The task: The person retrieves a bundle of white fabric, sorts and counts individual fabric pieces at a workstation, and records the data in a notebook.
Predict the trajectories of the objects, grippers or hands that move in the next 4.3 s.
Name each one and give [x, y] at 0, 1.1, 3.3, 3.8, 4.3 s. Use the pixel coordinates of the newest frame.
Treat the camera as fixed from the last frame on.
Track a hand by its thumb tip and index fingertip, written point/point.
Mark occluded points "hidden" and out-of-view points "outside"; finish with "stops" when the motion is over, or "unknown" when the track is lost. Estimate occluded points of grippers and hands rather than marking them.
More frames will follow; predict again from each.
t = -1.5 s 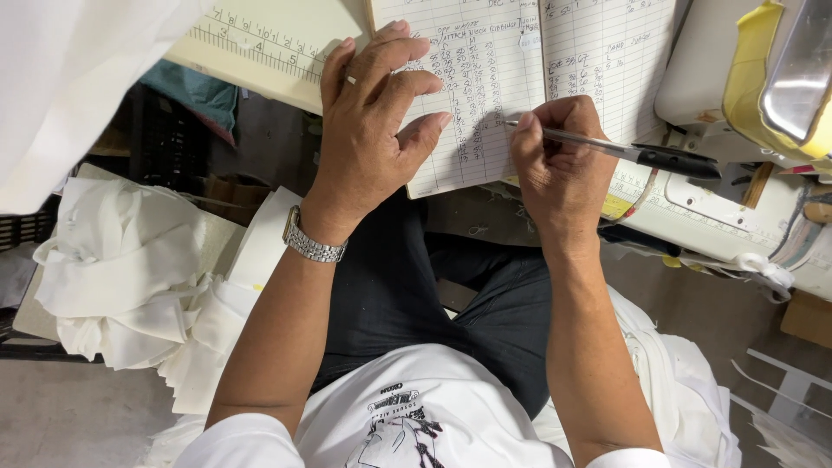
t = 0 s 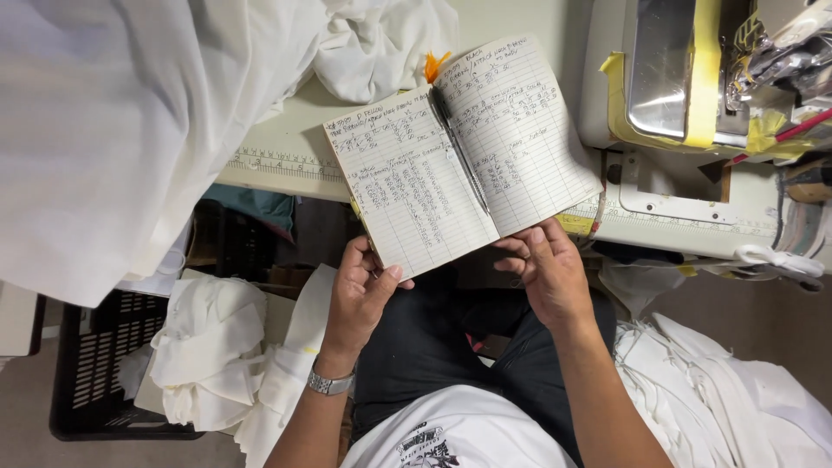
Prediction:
thin stack of white fabric strips: hidden hidden hidden [208, 364] [267, 373]
left hand: [396, 268]/[388, 243] [435, 266]/[399, 224] [214, 333]/[210, 319] [203, 358]/[189, 343] [277, 349]/[283, 328]
right hand: [537, 231]/[523, 213] [503, 249]/[507, 226] unknown

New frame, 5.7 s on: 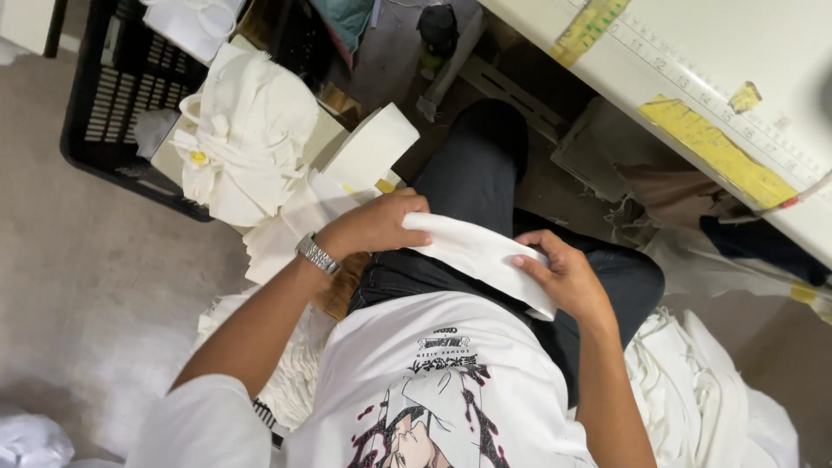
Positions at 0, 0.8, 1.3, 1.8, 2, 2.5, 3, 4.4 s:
thin stack of white fabric strips: [478, 257] [625, 300] [625, 301] [613, 181] [760, 127] [754, 70] [691, 44] [691, 44]
tied bundle of white fabric: [247, 134] [247, 134] [247, 134] [247, 134] [247, 134] [247, 134] [247, 134] [234, 149]
left hand: [429, 241]/[426, 221] [613, 311]/[668, 264] [634, 335]/[664, 266] [655, 90]/[651, 78] [659, 7]/outside outside [268, 148]/[272, 128] [235, 222]/[236, 208]
right hand: [516, 263]/[518, 246] [620, 303]/[618, 294] [625, 300]/[632, 296] [612, 282]/[618, 271] outside outside [711, 286]/[713, 277] [276, 126]/[239, 117]

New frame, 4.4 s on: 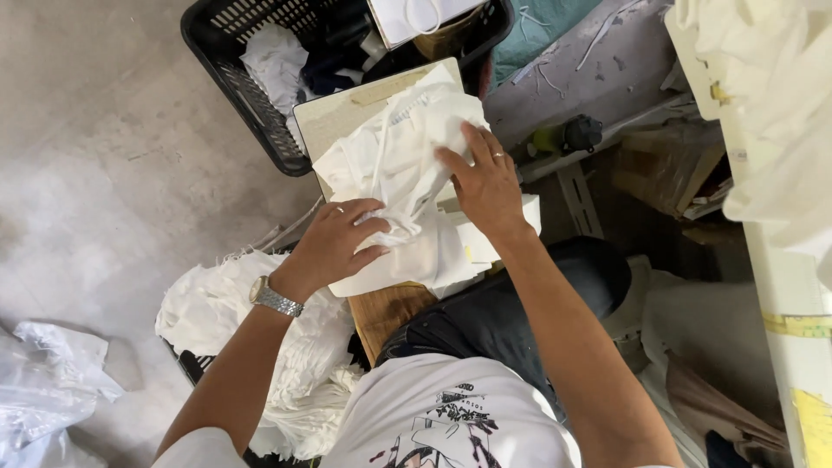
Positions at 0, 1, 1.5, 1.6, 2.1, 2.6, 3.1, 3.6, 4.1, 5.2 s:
thin stack of white fabric strips: [449, 143] [488, 183] [597, 330] [600, 318] [648, 368] [707, 457] [714, 463] outside outside outside
tied bundle of white fabric: [394, 159] [402, 158] [415, 161] stops
left hand: [382, 244]/[387, 229] [392, 237]/[397, 197] [482, 295]/[488, 288] [528, 321]/[546, 332] [676, 382]/[696, 362] [716, 461]/outside outside outside/[765, 467] outside outside
right hand: [457, 174]/[439, 152] [534, 194]/[526, 174] [611, 326]/[599, 317] [614, 342]/[605, 334] [609, 408]/[633, 370] [697, 444]/[695, 429] [676, 449]/[686, 437] outside/[696, 446] outside [693, 460]/[706, 453]

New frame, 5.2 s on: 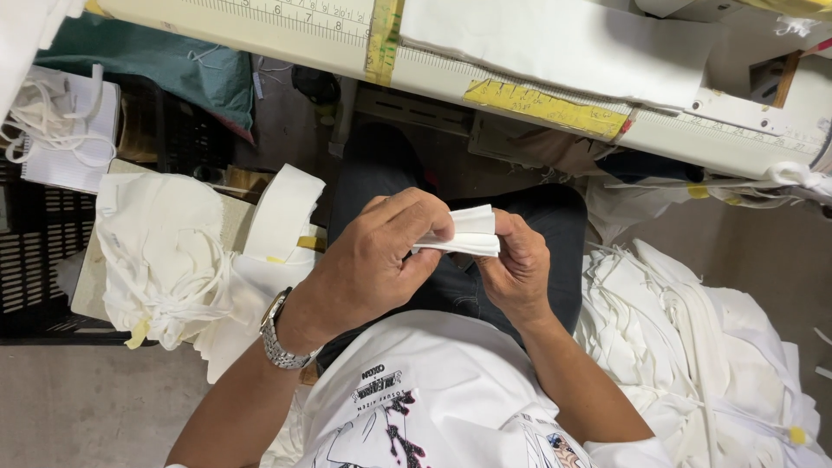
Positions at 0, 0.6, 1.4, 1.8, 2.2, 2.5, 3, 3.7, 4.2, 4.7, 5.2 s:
thin stack of white fabric strips: [462, 231] [473, 224] [373, 150] [549, 40] [562, 29] [556, 34] [541, 32] [547, 33] [532, 21] stops
left hand: [427, 248]/[443, 237] [442, 233]/[452, 234] [369, 101]/[302, 46] outside outside outside outside outside outside [286, 252]/[286, 236] [174, 307]/[150, 308]
right hand: [471, 239]/[471, 223] [472, 241]/[504, 227] [409, 268]/[393, 247] [739, 102]/[759, 90] [738, 56]/[752, 58] [718, 46]/[729, 30] [704, 49]/[705, 44] [748, 33]/[741, 73] [759, 89]/[767, 80] [511, 251]/[511, 242] [432, 229]/[433, 220]

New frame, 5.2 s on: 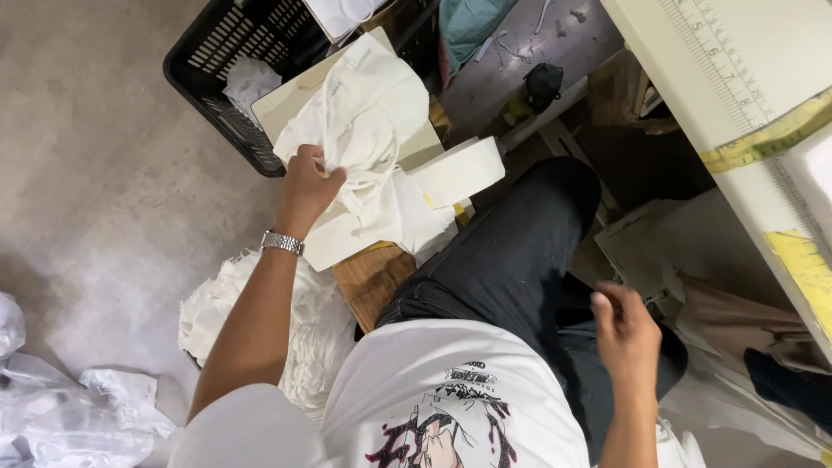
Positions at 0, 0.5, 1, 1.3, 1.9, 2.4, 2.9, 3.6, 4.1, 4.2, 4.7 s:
thick stack of white fabric strips: hidden [357, 99] [371, 93] [379, 86] [338, 61] [409, 154] [473, 141] [664, 419] [735, 461] outside [726, 417]
left hand: [342, 171]/[321, 156] [335, 167]/[315, 151] [389, 129]/[373, 68] [406, 119]/[384, 58] [324, 87]/[306, 48] [422, 199]/[415, 169] [337, 194]/[307, 157] [536, 332]/[605, 291] [572, 360]/[639, 291] [601, 368]/[666, 296] [688, 359]/[733, 292]
right hand: [599, 293]/[600, 284] [388, 163]/[381, 144] [446, 155]/[449, 132] [458, 171]/[460, 150] [450, 165]/[450, 150] [407, 153]/[422, 135] [516, 165]/[526, 95] [696, 389]/[684, 323] outside outside outside/[777, 463]

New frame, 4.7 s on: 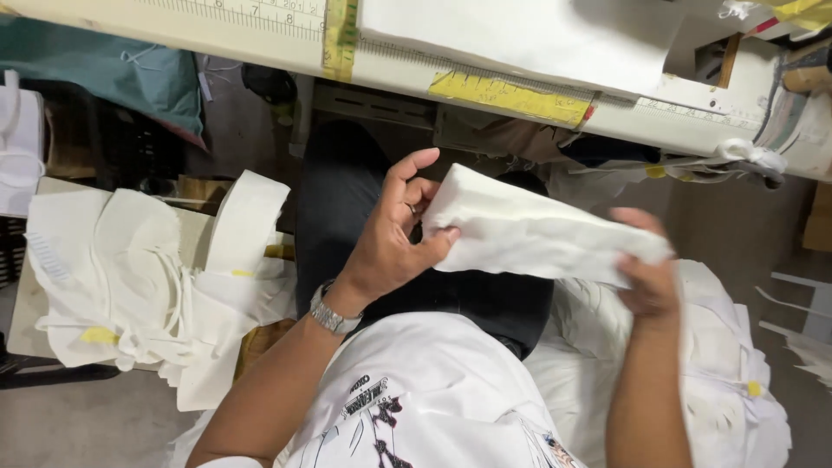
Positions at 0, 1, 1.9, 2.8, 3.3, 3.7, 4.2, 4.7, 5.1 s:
thick stack of white fabric strips: [539, 234] [493, 260] [461, 272] [458, 268] [452, 275] stops
left hand: [456, 236]/[439, 156] [505, 269]/[499, 224] [459, 242]/[460, 253] [459, 259]/[460, 221] [445, 252]/[455, 222] [452, 271]/[456, 266] [448, 262]/[447, 267] [428, 260]/[452, 261] [440, 268]/[445, 271]
right hand: [617, 263]/[619, 214] [480, 278]/[486, 233] [459, 277]/[458, 244] [456, 276]/[455, 242] [454, 279]/[449, 248] [451, 281]/[452, 253] stops

